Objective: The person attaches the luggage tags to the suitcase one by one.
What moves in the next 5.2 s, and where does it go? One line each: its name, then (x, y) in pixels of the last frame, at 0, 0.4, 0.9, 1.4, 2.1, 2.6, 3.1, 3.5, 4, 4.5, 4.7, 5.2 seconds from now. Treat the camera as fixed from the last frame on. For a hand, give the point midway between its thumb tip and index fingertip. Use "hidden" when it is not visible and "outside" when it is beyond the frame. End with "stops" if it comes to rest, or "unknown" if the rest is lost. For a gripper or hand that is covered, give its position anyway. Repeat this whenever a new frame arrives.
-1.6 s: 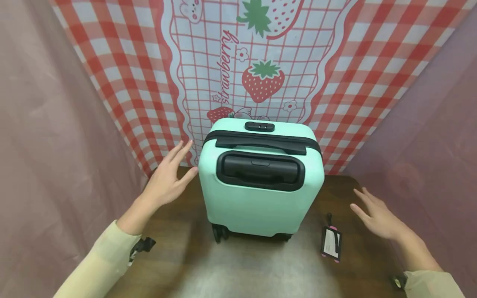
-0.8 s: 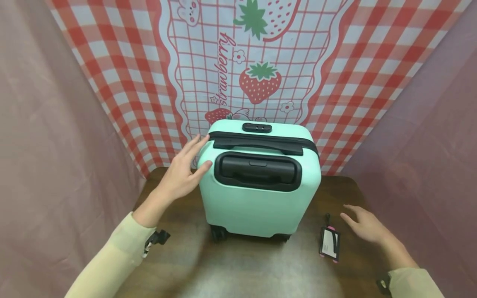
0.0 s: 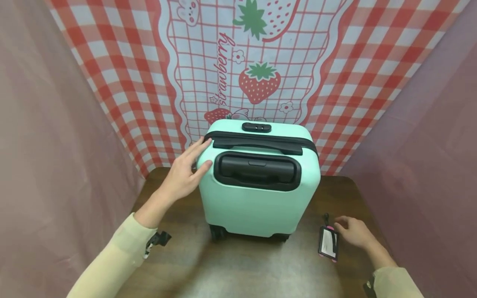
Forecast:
pink luggage tag with black strap: (328, 243) (328, 243) (328, 244) (328, 244) (328, 245) (330, 245) (329, 235) (331, 223) (332, 207) (332, 196) (333, 194) (336, 190)
right hand: (337, 221) (335, 225) (335, 228) (334, 228) (338, 231) (341, 230) (341, 224) (344, 213) (346, 199) (349, 189) (350, 186) (354, 182)

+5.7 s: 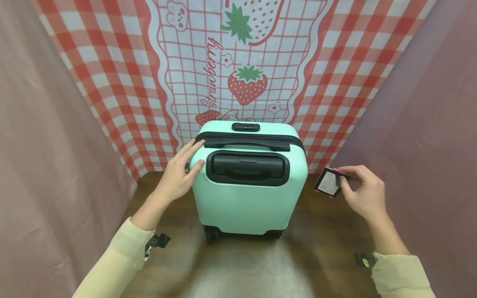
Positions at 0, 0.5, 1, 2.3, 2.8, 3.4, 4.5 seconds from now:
pink luggage tag with black strap: (329, 182) (334, 176) (333, 174) (326, 170) (316, 171) (308, 172) (290, 178)
right hand: (345, 172) (352, 166) (351, 160) (346, 152) (335, 153) (327, 155) (303, 160)

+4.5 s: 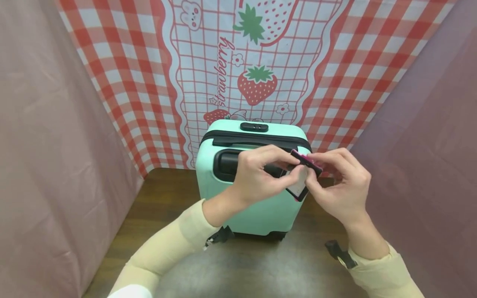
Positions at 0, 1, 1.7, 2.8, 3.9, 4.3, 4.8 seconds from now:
pink luggage tag with black strap: (300, 179) (286, 183) (290, 184) (279, 183) (302, 174) (293, 173) (280, 176)
left hand: (303, 165) (291, 161) (293, 168) (282, 166) (223, 135) (223, 139) (222, 141)
right hand: (313, 162) (301, 181) (301, 178) (306, 176) (320, 163) (311, 160) (292, 167)

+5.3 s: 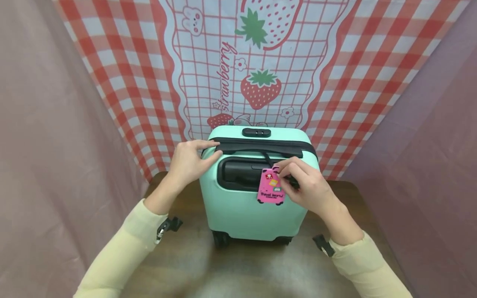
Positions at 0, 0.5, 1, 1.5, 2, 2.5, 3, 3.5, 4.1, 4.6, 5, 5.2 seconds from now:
pink luggage tag with black strap: (272, 185) (273, 185) (271, 186) (275, 189) (277, 189) (271, 183) (267, 174) stops
left hand: (225, 147) (226, 146) (232, 138) (264, 143) (262, 147) (263, 134) (264, 123) (269, 129) (269, 139) stops
right hand: (282, 178) (275, 171) (276, 171) (276, 167) (277, 167) (270, 164) (272, 151) (270, 141) (277, 138) (277, 139) stops

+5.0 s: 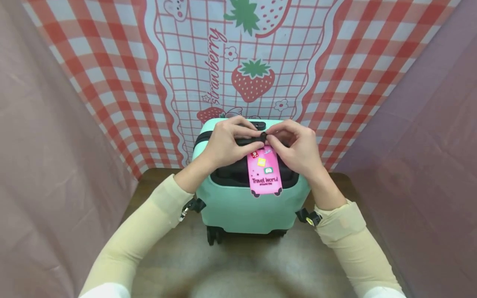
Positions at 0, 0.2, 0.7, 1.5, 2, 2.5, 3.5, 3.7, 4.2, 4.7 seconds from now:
pink luggage tag with black strap: (264, 171) (262, 170) (256, 170) (256, 171) (256, 171) stops

